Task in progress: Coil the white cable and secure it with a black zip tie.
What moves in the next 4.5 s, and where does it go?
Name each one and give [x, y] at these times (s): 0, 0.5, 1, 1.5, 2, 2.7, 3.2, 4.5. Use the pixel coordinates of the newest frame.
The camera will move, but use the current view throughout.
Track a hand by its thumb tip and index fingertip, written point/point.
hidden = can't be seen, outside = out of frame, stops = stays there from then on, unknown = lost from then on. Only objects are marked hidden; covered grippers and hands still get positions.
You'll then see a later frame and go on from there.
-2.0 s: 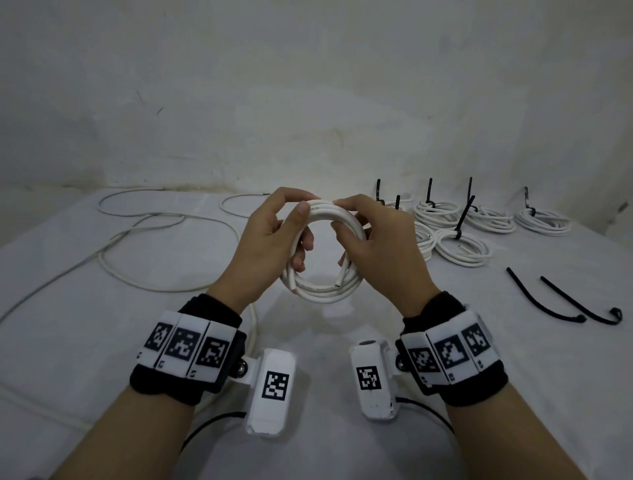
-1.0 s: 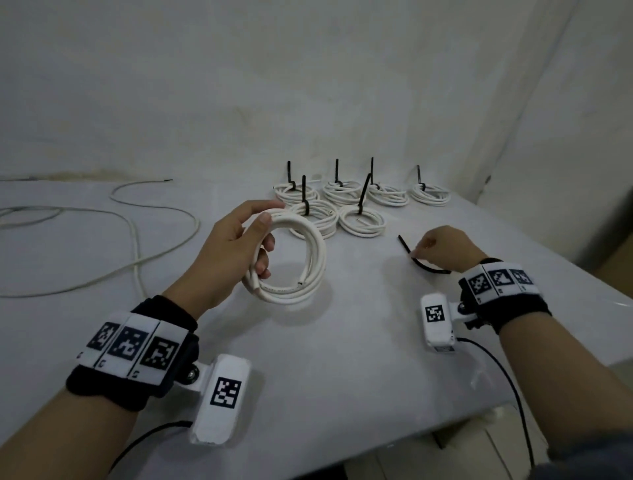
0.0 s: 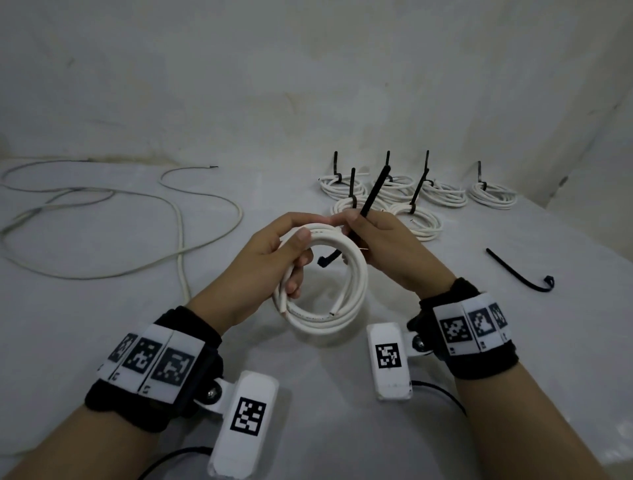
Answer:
coiled white cable: [322, 279] [317, 291] [308, 292] [314, 297] [305, 294] [298, 294] [298, 297] [301, 307]
black zip tie: [362, 213] [348, 236] [336, 239] [332, 233] [338, 212] [304, 230] [304, 232] [325, 244]
left hand: [313, 228]/[332, 226] [319, 237]/[335, 239] [339, 267]/[341, 253] [334, 254]/[338, 263] [321, 234]/[316, 259] [313, 231]/[295, 257] [305, 233]/[295, 259] [325, 251]/[328, 249]
right hand: [346, 210]/[323, 225] [323, 239]/[313, 247] [321, 236]/[311, 241] [320, 236]/[304, 238] [332, 217]/[349, 190] [326, 228]/[321, 225] [324, 232]/[322, 221] [334, 207]/[336, 214]

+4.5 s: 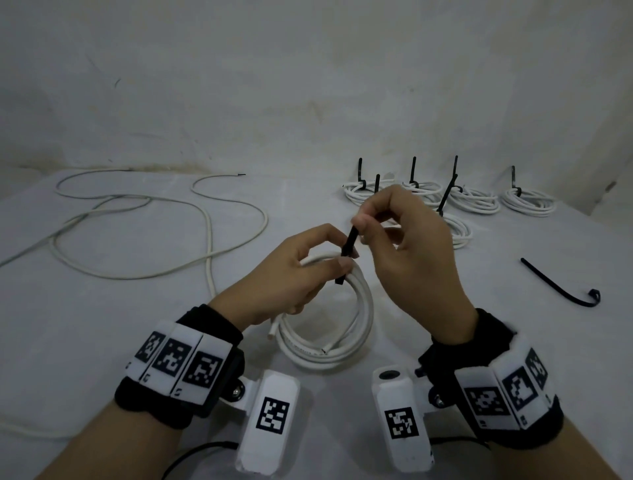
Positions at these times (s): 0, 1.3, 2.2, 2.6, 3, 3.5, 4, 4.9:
coiled white cable: [323, 313] [339, 247] [364, 239] [446, 231] [504, 220] [514, 233] [518, 235] [504, 226]
black zip tie: [348, 249] [343, 176] [364, 171] [449, 163] [503, 169] [508, 197] [505, 196] [496, 199]
black zip tie: [560, 288] [560, 288] [560, 288] [560, 288] [560, 288] [587, 290] [582, 292] [472, 293]
left hand: [349, 257]/[351, 254] [337, 245]/[332, 219] [338, 216]/[347, 184] [411, 198]/[440, 188] [473, 198]/[491, 191] [497, 211]/[497, 209] [534, 247]/[479, 204] [313, 252]/[314, 254]
right hand: [358, 213]/[360, 219] [362, 213]/[355, 206] [387, 201]/[379, 202] [505, 207]/[480, 218] [548, 282]/[544, 269] [601, 305]/[596, 300] [597, 304]/[593, 297] [422, 269]/[423, 268]

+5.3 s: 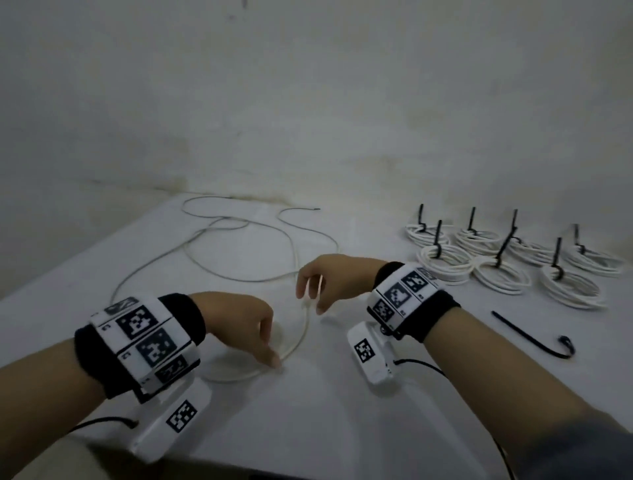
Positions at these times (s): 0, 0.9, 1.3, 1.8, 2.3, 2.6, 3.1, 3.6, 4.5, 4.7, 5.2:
long white cable: [252, 272] [287, 277] [282, 280] [299, 273] [307, 223] [315, 203] [387, 185] [410, 187] [355, 118] [371, 126] [332, 193]
left hand: [282, 366]/[265, 342] [255, 293]/[240, 312] [275, 309]/[262, 319] [300, 285]/[296, 277] [270, 237]/[280, 240] [251, 214]/[253, 216] [345, 223]/[347, 238] [401, 183]/[395, 207] [295, 141]/[312, 156] [306, 160]/[311, 176] [282, 155]/[294, 163]
right hand: [316, 314]/[301, 301] [410, 270]/[418, 272] [350, 263]/[354, 267] [347, 269]/[354, 264] [360, 227]/[358, 237] [407, 175]/[409, 190] [478, 151]/[469, 167] [404, 185]/[406, 189] [421, 176]/[417, 178] [451, 158]/[442, 160] [381, 237]/[373, 233]

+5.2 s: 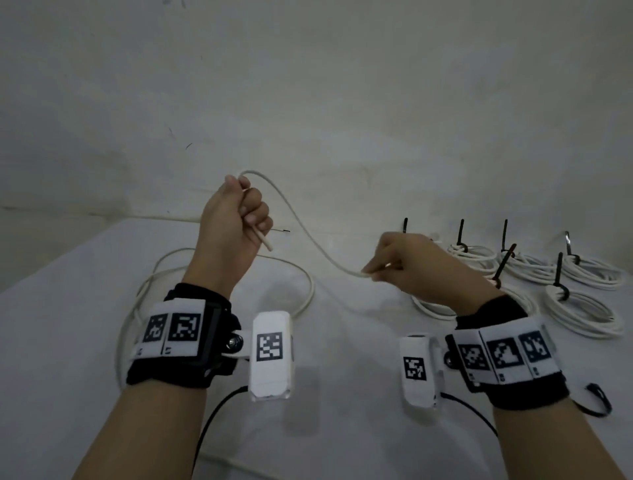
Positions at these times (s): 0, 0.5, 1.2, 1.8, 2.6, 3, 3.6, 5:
long white cable: [302, 228] [349, 248] [370, 248] [332, 202] [352, 238] [374, 249] [369, 250] [273, 180]
left hand: [234, 175]/[248, 186] [341, 208]/[351, 240] [344, 192]/[361, 233] [291, 167]/[297, 187] [338, 197]/[347, 226] [352, 190]/[365, 232] [351, 196]/[343, 227] [228, 155]/[240, 166]
right hand: [368, 274]/[359, 269] [359, 232]/[361, 223] [374, 192]/[393, 230] [387, 220]/[383, 230] [346, 251]/[360, 243] [386, 201]/[379, 189] [396, 193]/[385, 235] [367, 255]/[363, 227]

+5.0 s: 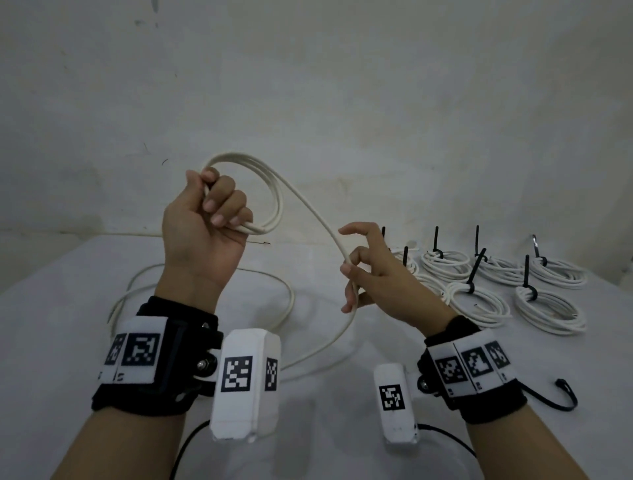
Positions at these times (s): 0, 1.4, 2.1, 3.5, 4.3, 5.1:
long white cable: [244, 194] [344, 263] [337, 254] [411, 295] [370, 321] [331, 365]
left hand: [199, 171]/[210, 181] [333, 203]/[333, 243] [319, 196]/[324, 228] [355, 378]/[361, 369] [291, 268]/[290, 273] [329, 283]/[339, 315]
right hand: [340, 264]/[335, 237] [358, 212]/[369, 216] [359, 222]/[365, 214] [445, 250]/[465, 294] [396, 275]/[409, 313] [343, 289]/[363, 337]

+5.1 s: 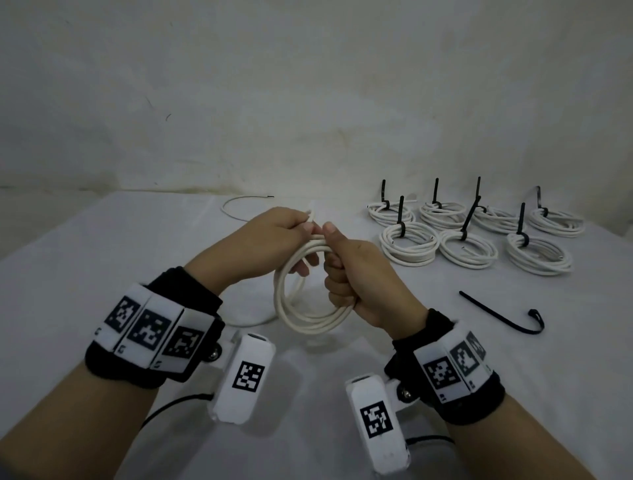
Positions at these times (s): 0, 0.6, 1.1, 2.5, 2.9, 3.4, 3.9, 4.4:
long white cable: [315, 285] [316, 289] [311, 270] [289, 221] [230, 193] [222, 200] [250, 227] [260, 243]
left hand: [313, 216]/[323, 245] [333, 245]/[317, 264] [318, 221]/[308, 247] [252, 183]/[259, 203] [184, 166]/[196, 182] [181, 162]/[199, 179] [257, 181]/[267, 200] [285, 200]/[288, 223]
right hand: [326, 221]/[341, 261] [326, 236]/[319, 215] [329, 258]/[336, 243] [334, 213]/[327, 239] [306, 217]/[299, 218] [304, 258]/[264, 244] [266, 238]/[275, 232] [277, 233]/[289, 222]

